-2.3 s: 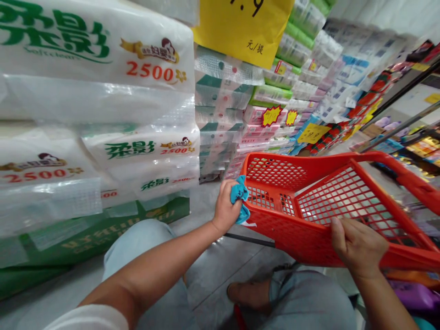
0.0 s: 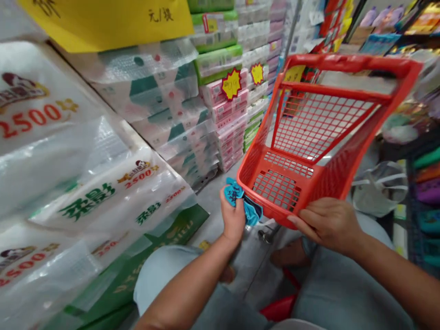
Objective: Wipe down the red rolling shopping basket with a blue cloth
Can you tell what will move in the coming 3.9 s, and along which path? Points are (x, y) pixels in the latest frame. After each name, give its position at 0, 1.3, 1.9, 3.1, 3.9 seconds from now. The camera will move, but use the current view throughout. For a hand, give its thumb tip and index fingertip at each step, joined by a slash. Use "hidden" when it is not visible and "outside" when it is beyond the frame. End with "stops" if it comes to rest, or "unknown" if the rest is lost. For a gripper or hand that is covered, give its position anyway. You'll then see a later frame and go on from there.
red rolling shopping basket: (309, 142) (289, 147) (276, 147) (278, 157) (273, 157)
blue cloth: (241, 202) (266, 199) (260, 197) (261, 173) (237, 177)
left hand: (236, 193)/(232, 189) (266, 201)/(264, 189) (259, 198)/(258, 188) (255, 179)/(251, 167) (232, 170)/(228, 165)
right hand: (291, 216)/(308, 225) (286, 209)/(292, 219) (298, 220)/(303, 232) (294, 203)/(301, 204) (290, 204)/(295, 206)

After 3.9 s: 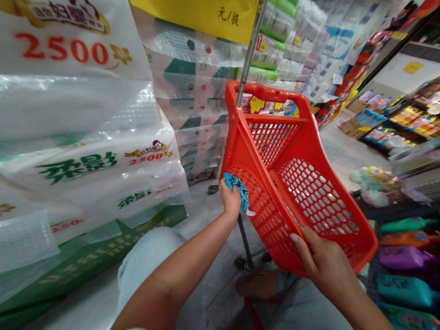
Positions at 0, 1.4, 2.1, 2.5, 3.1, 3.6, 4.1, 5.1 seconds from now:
red rolling shopping basket: (285, 183) (282, 185) (290, 183) (293, 182) (292, 182) (297, 186) (305, 184) (306, 195)
blue cloth: (238, 190) (230, 194) (233, 171) (244, 156) (252, 186) (227, 158) (239, 199) (240, 130)
left hand: (235, 181)/(232, 175) (228, 184)/(223, 181) (230, 172)/(230, 162) (239, 163)/(242, 149) (250, 191)/(254, 179) (233, 174)/(237, 156) (221, 207)/(251, 177) (235, 133)/(255, 129)
right hand: (292, 237)/(293, 239) (313, 238)/(309, 235) (293, 198)/(294, 197) (290, 182)/(292, 192) (296, 181)/(296, 199) (295, 187)/(293, 201) (309, 199)/(298, 202) (325, 220)/(308, 219)

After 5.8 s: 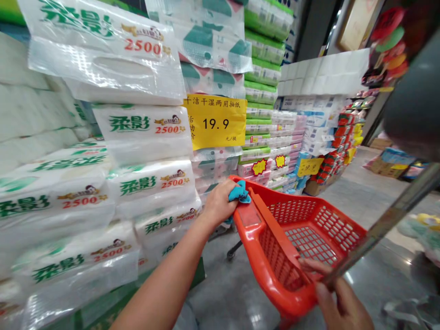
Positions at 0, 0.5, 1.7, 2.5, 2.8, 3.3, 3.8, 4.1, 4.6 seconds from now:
red rolling shopping basket: (296, 238) hidden (307, 234) (311, 237) (309, 237) (307, 242) (306, 232) (303, 232) (285, 220)
blue cloth: (239, 192) (231, 192) (246, 210) (263, 232) (270, 247) (317, 284) (345, 262) (335, 213) (328, 244)
left hand: (234, 197)/(240, 193) (228, 192)/(233, 187) (242, 212)/(251, 208) (260, 235)/(269, 231) (265, 253)/(277, 244) (302, 289)/(319, 271) (345, 259)/(363, 261) (338, 214)/(349, 215) (324, 252)/(331, 242)

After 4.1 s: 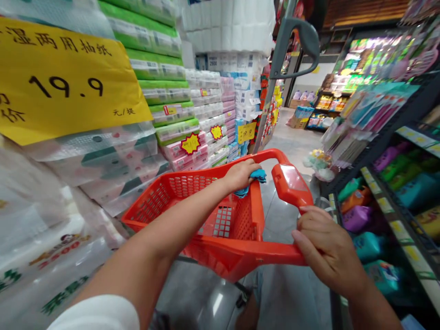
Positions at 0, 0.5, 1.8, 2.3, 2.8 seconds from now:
red rolling shopping basket: (217, 215) (206, 206) hidden hidden hidden
blue cloth: (253, 179) (251, 209) (239, 166) (241, 182) (257, 217)
left hand: (255, 180)/(263, 177) (248, 218)/(253, 206) (235, 178)/(237, 165) (237, 193)/(239, 180) (250, 221)/(254, 219)
right hand: (295, 235)/(303, 255) (255, 218)/(271, 232) unknown

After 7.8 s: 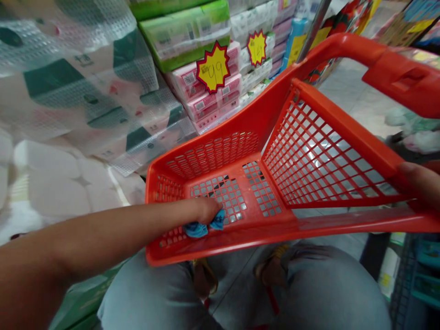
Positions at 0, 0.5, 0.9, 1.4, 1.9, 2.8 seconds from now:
red rolling shopping basket: hidden hidden (257, 164) (256, 163) (249, 173) (238, 173)
blue cloth: (206, 225) (229, 220) (266, 211) (354, 190) (380, 206) (315, 203)
left hand: (209, 224)/(219, 212) (230, 224)/(240, 227) (262, 219)/(278, 221) (352, 212)/(361, 206) (344, 215)/(381, 213) (330, 235)/(321, 231)

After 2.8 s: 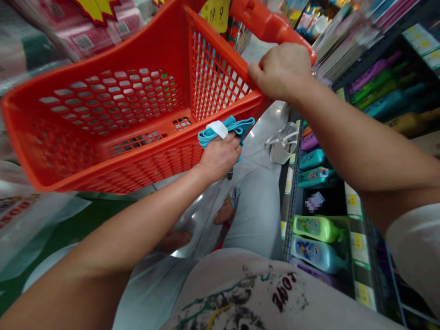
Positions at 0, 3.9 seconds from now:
blue cloth: (225, 131) (159, 152)
left hand: (237, 149)/(235, 153) (175, 164)/(154, 154)

